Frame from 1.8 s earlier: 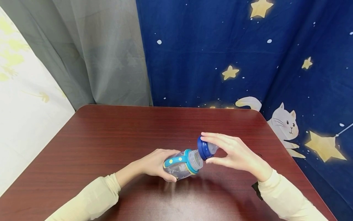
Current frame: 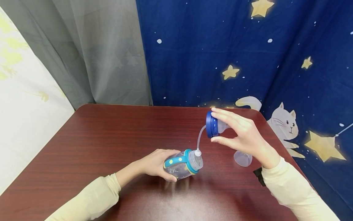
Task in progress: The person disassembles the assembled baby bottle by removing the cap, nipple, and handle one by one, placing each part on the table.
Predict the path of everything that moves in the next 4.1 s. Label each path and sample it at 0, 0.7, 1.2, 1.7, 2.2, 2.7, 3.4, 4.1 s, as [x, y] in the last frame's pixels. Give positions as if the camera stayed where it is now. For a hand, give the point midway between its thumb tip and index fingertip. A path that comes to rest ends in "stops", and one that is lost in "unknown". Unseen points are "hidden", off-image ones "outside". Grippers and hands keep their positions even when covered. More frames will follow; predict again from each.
blue nipple collar with straw: [214, 125] [220, 119] [226, 117] [232, 118] [237, 121] [239, 126] [240, 130] [240, 138]
right hand: [210, 128] [216, 122] [222, 120] [228, 121] [234, 124] [235, 129] [236, 134] [237, 141]

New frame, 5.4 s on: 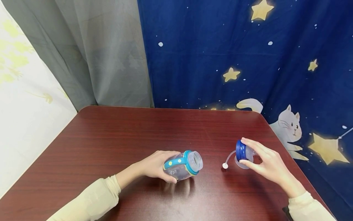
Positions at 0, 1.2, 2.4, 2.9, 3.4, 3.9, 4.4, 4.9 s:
blue nipple collar with straw: [243, 152] [247, 162] [250, 172] [251, 175] stops
right hand: [239, 153] [243, 164] [243, 175] [243, 177] [243, 177] [244, 175] [237, 162] [216, 161]

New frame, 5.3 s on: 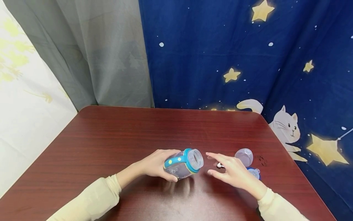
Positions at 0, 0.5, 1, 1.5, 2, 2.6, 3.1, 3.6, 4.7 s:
teal and yellow handle ring: [185, 160] [185, 160] [185, 160] [185, 160] [185, 161] [186, 160] [188, 159] [192, 156] [203, 148]
right hand: [205, 165] [198, 167] [196, 168] [197, 166] [196, 166] [197, 166] [199, 166] [204, 163] [213, 156]

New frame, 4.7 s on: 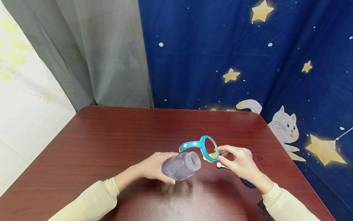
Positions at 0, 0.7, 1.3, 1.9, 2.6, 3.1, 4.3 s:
teal and yellow handle ring: [202, 148] [209, 139] [214, 132] [218, 124] [223, 116] [224, 112] [218, 111]
right hand: [213, 157] [220, 148] [226, 141] [229, 135] [233, 128] [233, 125] [226, 124]

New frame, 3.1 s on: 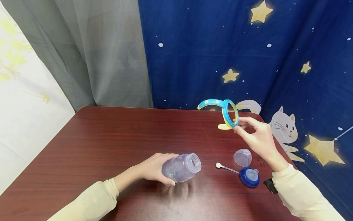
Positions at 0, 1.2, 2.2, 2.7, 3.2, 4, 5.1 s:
teal and yellow handle ring: [224, 112] [218, 111] [214, 112] [212, 113] [210, 115] [204, 118] [198, 124]
right hand: [232, 126] [226, 125] [221, 125] [220, 125] [218, 126] [211, 129] [205, 134]

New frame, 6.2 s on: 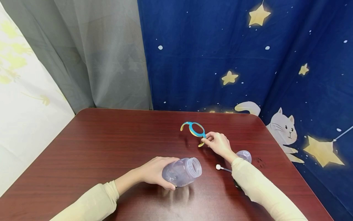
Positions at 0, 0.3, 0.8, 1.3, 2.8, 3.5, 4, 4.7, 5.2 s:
clear baby bottle body: [181, 172] [182, 172] [181, 172] [182, 172] [182, 172] [182, 172] [182, 172] [182, 168] [181, 164]
right hand: [200, 140] [200, 141] [200, 141] [201, 141] [202, 144] [204, 144] [204, 143] [208, 142] [209, 142]

